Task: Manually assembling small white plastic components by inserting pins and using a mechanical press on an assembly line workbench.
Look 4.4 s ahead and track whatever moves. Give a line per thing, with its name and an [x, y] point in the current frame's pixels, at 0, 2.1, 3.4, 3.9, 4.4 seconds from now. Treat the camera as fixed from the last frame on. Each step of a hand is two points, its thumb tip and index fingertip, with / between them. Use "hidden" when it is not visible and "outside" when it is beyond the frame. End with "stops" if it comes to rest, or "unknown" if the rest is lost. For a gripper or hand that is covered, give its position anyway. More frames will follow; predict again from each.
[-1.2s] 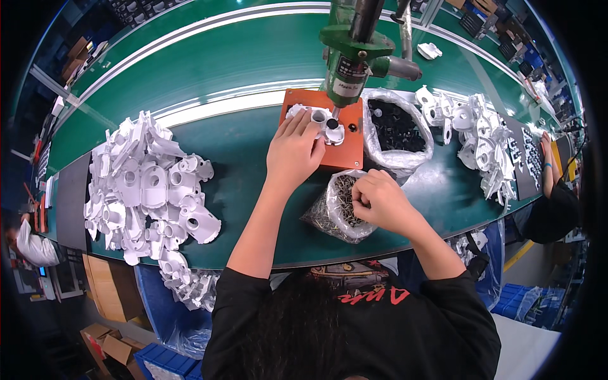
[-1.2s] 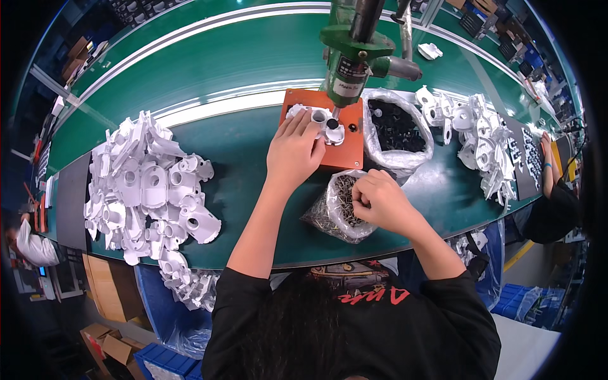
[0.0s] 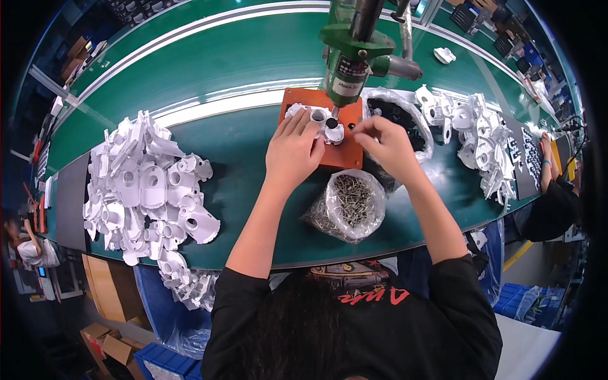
white plastic housing assembly: [319, 123] [323, 121] [245, 51] stops
metal press lever: [407, 31] [445, 130] [409, 28] stops
white plastic housing with socket: hidden hidden hidden [177, 156] [361, 171]
white plastic cover plate: hidden hidden [447, 120] [451, 125] [407, 185]
left hand: [318, 136]/[313, 127] [301, 141]/[296, 140] [200, 160]/[183, 143] [188, 162]/[173, 144] [367, 184]/[358, 145]
right hand: [357, 138]/[356, 131] [352, 267]/[368, 249] [442, 134]/[448, 132] [450, 138]/[454, 134] [423, 165]/[418, 155]

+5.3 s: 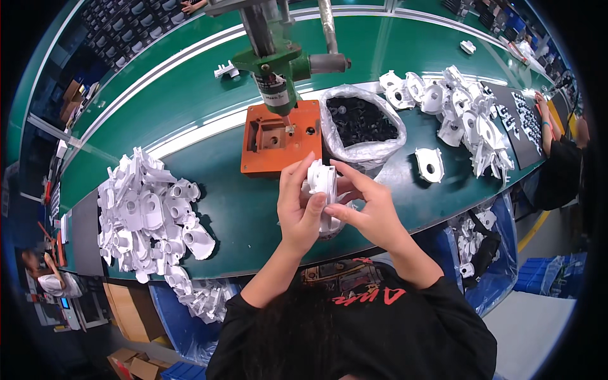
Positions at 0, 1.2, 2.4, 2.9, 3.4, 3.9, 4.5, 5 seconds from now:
white plastic housing with socket: [315, 185] [259, 202] [330, 223] [327, 230] [331, 233] [336, 226] [297, 176] [279, 129]
white plastic cover plate: [330, 187] [414, 123] stops
white plastic cover plate: [429, 165] [428, 172] [345, 220] [340, 225] [345, 232] [349, 227] [311, 181] hidden
left hand: [321, 192]/[307, 154] [229, 186]/[255, 174] [322, 193]/[331, 197] [329, 198]/[333, 195] [345, 205]/[344, 203] [333, 194]/[332, 202] [289, 184]/[283, 175] [271, 143]/[272, 132]
right hand: [328, 210]/[332, 162] [416, 180]/[427, 162] [350, 221]/[333, 179] [341, 229]/[332, 208] [361, 204]/[349, 214] [355, 210]/[350, 190] [347, 144]/[347, 122] [342, 132]/[344, 128]

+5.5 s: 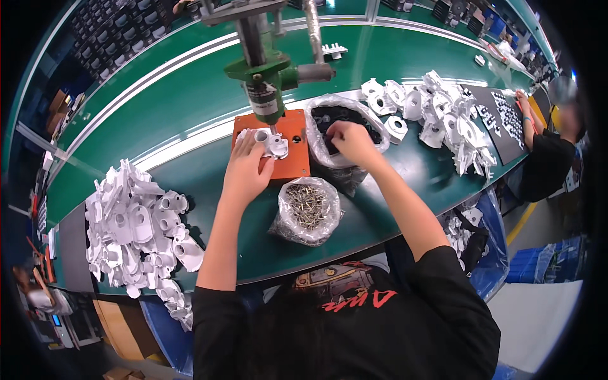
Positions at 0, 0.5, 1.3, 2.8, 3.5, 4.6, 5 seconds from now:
metal press lever: [313, 30] [313, 30] [313, 30] [313, 30] [313, 30] [300, 111] [309, 66]
white plastic housing with socket: [265, 142] [253, 141] [249, 143] [246, 143] [247, 141] [238, 151] [251, 141]
small black plastic cap: hidden [280, 131] [254, 142] stops
left hand: [268, 160]/[262, 150] [276, 158]/[264, 145] [275, 157]/[264, 147] [277, 157]/[264, 143] [278, 157]/[265, 145] [295, 177]/[266, 141] [289, 162]/[260, 136]
right hand: [335, 136]/[331, 132] [294, 129]/[288, 127] [301, 174]/[294, 167] [286, 134]/[289, 130] [296, 149]/[285, 137] [391, 216]/[396, 197] [422, 60]/[396, 57]

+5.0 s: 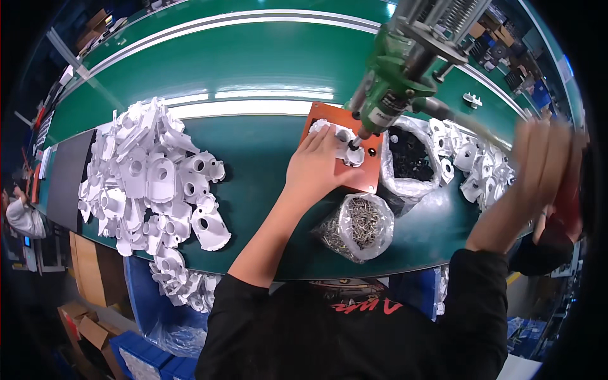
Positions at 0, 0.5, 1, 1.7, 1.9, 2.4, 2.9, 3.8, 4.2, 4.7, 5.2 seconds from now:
metal press lever: [485, 133] [431, 68] stops
white plastic housing with socket: [341, 142] [355, 146] [422, 84] stops
white plastic housing with socket: [210, 229] [210, 229] [210, 229] [293, 222] [344, 233] [349, 249] [345, 265] [319, 156] [334, 140] stops
white plastic cover plate: hidden hidden [439, 132] [416, 199] [374, 240] [369, 249] [362, 264] hidden hidden hidden hidden
left hand: [348, 171]/[327, 134] [337, 144]/[328, 116] [246, 132]/[223, 110] [268, 200]/[282, 202] [355, 223]/[361, 203] [368, 259]/[368, 235] [356, 255]/[358, 236] [304, 179]/[304, 171] [321, 154]/[321, 149] [328, 158]/[324, 153] [327, 156]/[323, 153]
right hand: [524, 156]/[505, 138] [439, 124]/[442, 115] [431, 125]/[444, 125] [402, 223]/[427, 173] [367, 273]/[393, 219] [373, 281]/[380, 237] [364, 288]/[370, 251] [371, 209]/[370, 200] [383, 140]/[384, 134] [380, 131]/[382, 129] [382, 137]/[384, 134]

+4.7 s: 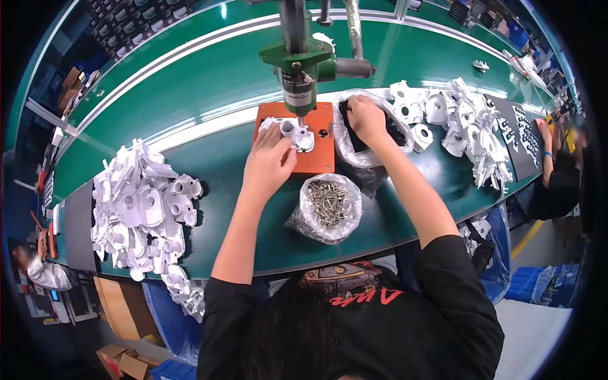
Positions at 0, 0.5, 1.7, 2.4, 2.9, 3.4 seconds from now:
small black plastic cap: hidden [344, 110] [305, 132] stops
small metal pin: hidden hidden hidden hidden [333, 167] [312, 126]
right hand: [349, 109]/[351, 106] [346, 114]/[348, 111] [330, 168]/[332, 162] [343, 200]/[339, 193] [339, 165]/[338, 163] [314, 121]/[318, 123]

